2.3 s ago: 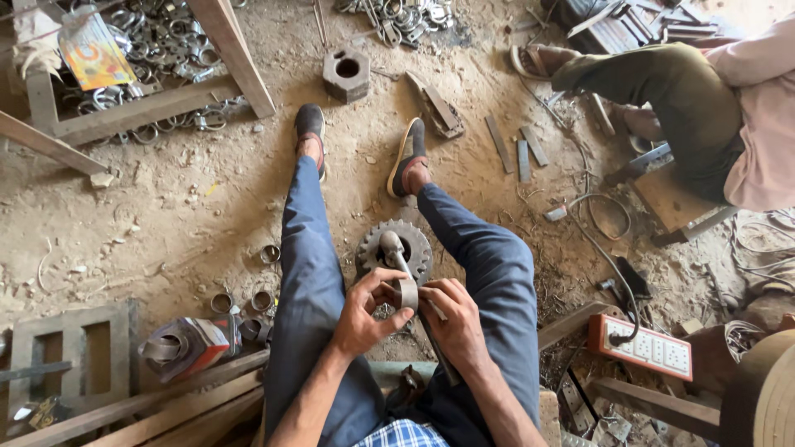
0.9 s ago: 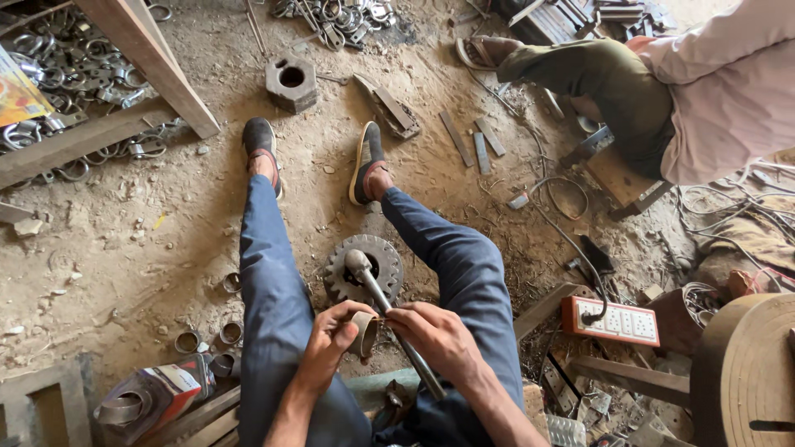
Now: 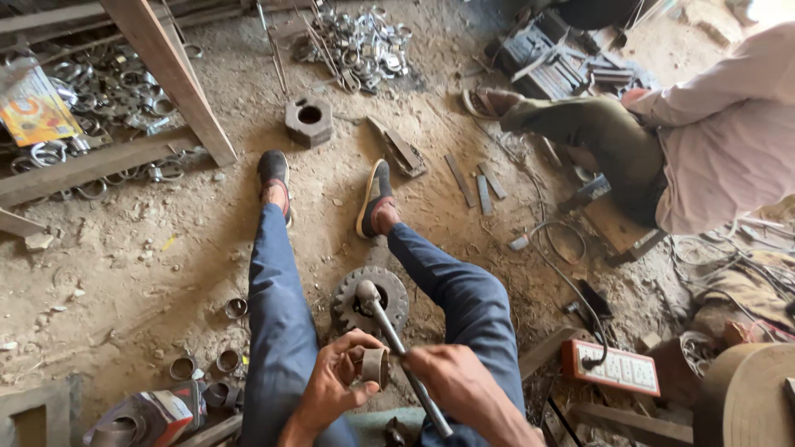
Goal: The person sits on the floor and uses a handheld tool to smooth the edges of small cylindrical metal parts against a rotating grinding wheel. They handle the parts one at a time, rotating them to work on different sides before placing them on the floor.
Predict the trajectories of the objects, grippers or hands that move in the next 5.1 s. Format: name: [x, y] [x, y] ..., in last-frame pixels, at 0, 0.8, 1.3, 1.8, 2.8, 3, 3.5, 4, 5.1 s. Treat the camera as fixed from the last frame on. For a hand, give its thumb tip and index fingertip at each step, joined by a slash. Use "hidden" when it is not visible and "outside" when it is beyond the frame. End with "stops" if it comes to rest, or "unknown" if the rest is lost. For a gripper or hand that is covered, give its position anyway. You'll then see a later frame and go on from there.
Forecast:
short metal ring sleeve: [374, 366] [369, 369] [382, 369] [381, 368] [383, 371] [389, 374] [380, 366] [380, 367] [371, 367]
left hand: [377, 387]/[379, 349] [377, 392]/[376, 347] [389, 396]/[385, 351] [388, 393]/[382, 347] [391, 399]/[386, 352] [394, 398]/[389, 354] [389, 391]/[383, 345] [389, 390]/[386, 346] [379, 390]/[378, 346]
right hand: [413, 371]/[409, 365] [415, 398]/[414, 394] [419, 367]/[417, 362] [415, 384]/[405, 377] [429, 367]/[423, 361] [433, 378]/[424, 371] [438, 389]/[428, 386] [424, 387]/[426, 392] [419, 394]/[414, 391]

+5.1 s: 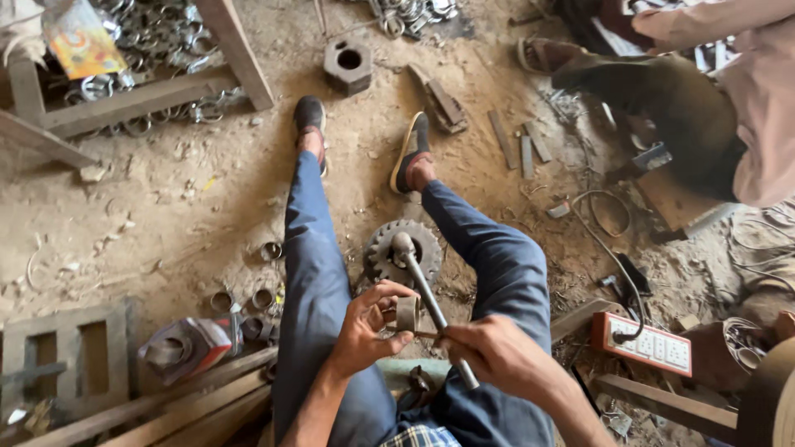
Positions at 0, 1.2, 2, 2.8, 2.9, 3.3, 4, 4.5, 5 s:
short metal ring sleeve: [406, 314] [402, 300] [393, 299] [401, 298] [404, 299] [409, 298] [373, 276] [363, 272] [379, 269]
small flat file with yellow end: [425, 334] [416, 306] hidden hidden hidden hidden [463, 239] [455, 260] [419, 288]
left hand: [413, 337]/[415, 295] [406, 310]/[404, 288] [400, 315]/[398, 281] [404, 310]/[407, 284] [403, 314]/[408, 286] [408, 318]/[411, 281] [392, 283]/[360, 254] [380, 286]/[365, 261] [396, 281]/[387, 256]
right hand: [453, 345]/[447, 342] [428, 316]/[417, 293] [431, 300]/[429, 294] [443, 330]/[430, 318] [442, 325]/[430, 316] [457, 329]/[439, 318] [469, 262]/[467, 284] [468, 267]/[464, 288] [441, 277]/[443, 285]

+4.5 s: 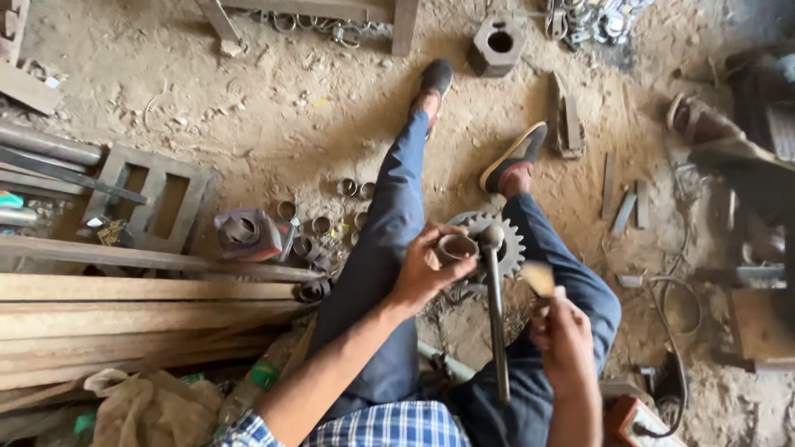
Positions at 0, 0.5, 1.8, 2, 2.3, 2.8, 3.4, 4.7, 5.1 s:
short metal ring sleeve: [456, 250] [466, 254] [476, 288] [470, 286] [484, 304] [492, 314] [477, 289] [491, 302] [479, 287]
small flat file with yellow end: [539, 279] [489, 289] [491, 297] [491, 299] [495, 325] [489, 323] [483, 321] hidden hidden
left hand: [468, 269]/[461, 240] [479, 271]/[477, 245] [479, 309]/[485, 278] [471, 300]/[480, 280] [487, 334]/[498, 287] [494, 346]/[507, 298] [483, 310]/[486, 275] [480, 300]/[497, 289] [480, 298]/[493, 282]
right hand: [550, 292]/[535, 309] [518, 288]/[515, 297] [503, 314]/[501, 288] [497, 324]/[493, 299] [497, 339]/[498, 327] [512, 331]/[512, 326] [502, 344]/[500, 321] [531, 329]/[529, 322] [516, 328]/[516, 323]

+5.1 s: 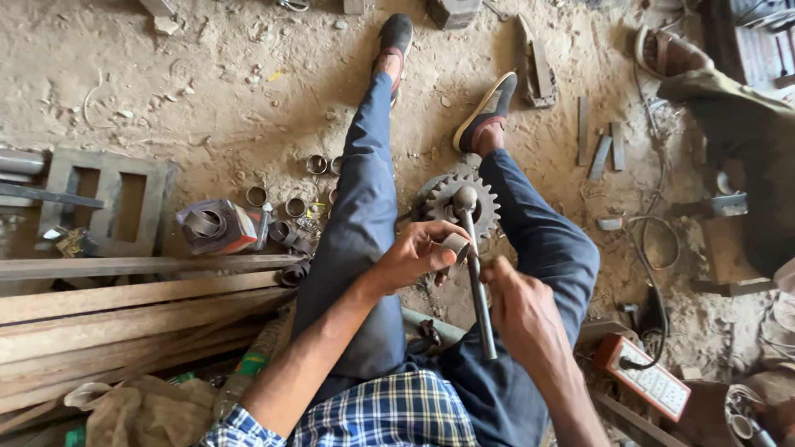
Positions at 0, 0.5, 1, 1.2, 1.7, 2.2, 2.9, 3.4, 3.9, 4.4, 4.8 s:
short metal ring sleeve: [455, 247] [449, 240] [450, 233] [432, 239] [458, 278] [474, 260] [474, 254] [476, 253] [481, 261] [481, 259] [466, 259]
small flat file with yellow end: hidden hidden hidden [557, 246] [519, 261] [528, 265] [533, 263] [511, 259] [499, 247] [497, 258] [485, 261]
left hand: [455, 258]/[470, 241] [448, 247]/[464, 237] [443, 241]/[462, 231] [414, 239]/[443, 215] [454, 308]/[466, 248] [484, 288]/[474, 232] [479, 276]/[476, 228] [478, 279]/[482, 235] [480, 289]/[486, 239] [484, 283]/[486, 241] [470, 261]/[476, 251]
right hand: [494, 284]/[494, 279] [482, 281]/[477, 280] [505, 265]/[496, 258] [556, 257]/[533, 263] [476, 275]/[481, 274] [512, 270]/[496, 270] [533, 274]/[534, 256] [511, 277]/[516, 266] [494, 269]/[498, 256] [490, 274]/[498, 269] [481, 269]/[488, 269]

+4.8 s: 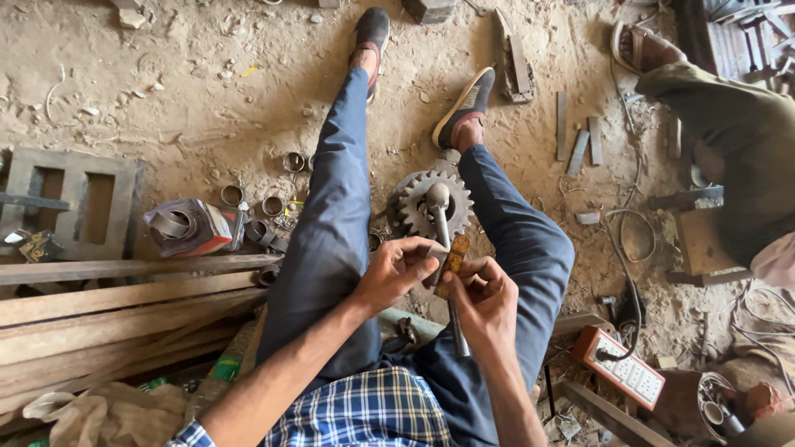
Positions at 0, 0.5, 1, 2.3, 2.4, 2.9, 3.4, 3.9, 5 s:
short metal ring sleeve: [434, 262] [423, 267] [439, 268] [425, 260] [439, 279] [410, 246] [426, 271] [435, 273] [446, 274]
small flat file with yellow end: [452, 264] [425, 296] [459, 249] [452, 272] [459, 271] [455, 287] [450, 264] [458, 266] [472, 259]
left hand: [437, 265]/[444, 253] [411, 246]/[428, 261] [439, 285]/[451, 257] [427, 284]/[436, 242] [438, 300]/[448, 257] [404, 267]/[414, 229] [425, 290]/[433, 251] [437, 296]/[442, 257] [446, 296]/[454, 255]
right hand: [448, 273]/[455, 272] [439, 299]/[438, 287] [460, 270]/[466, 263] [451, 288]/[459, 280] [454, 285]/[463, 277] [457, 301]/[462, 293] [460, 279]/[468, 268] [457, 281]/[465, 274] [470, 283]/[476, 272]

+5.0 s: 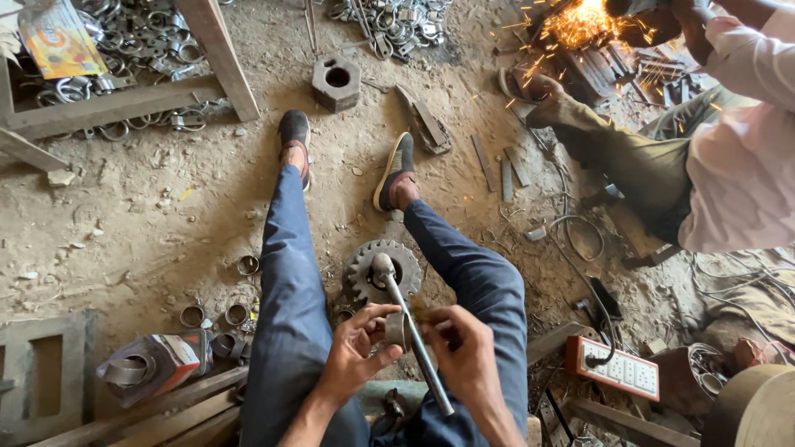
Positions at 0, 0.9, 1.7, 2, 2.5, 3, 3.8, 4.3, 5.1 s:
short metal ring sleeve: [396, 330] [390, 325] [341, 313] [353, 317] stops
small flat file with yellow end: [417, 308] [404, 316] [399, 304] stops
left hand: [401, 352]/[400, 309] [395, 345]/[394, 305] [324, 301]/[345, 306] [338, 304]/[353, 308] stops
right hand: [422, 331]/[424, 319] [410, 336]/[409, 325] [408, 317]/[409, 309] [404, 321]/[402, 309] stops

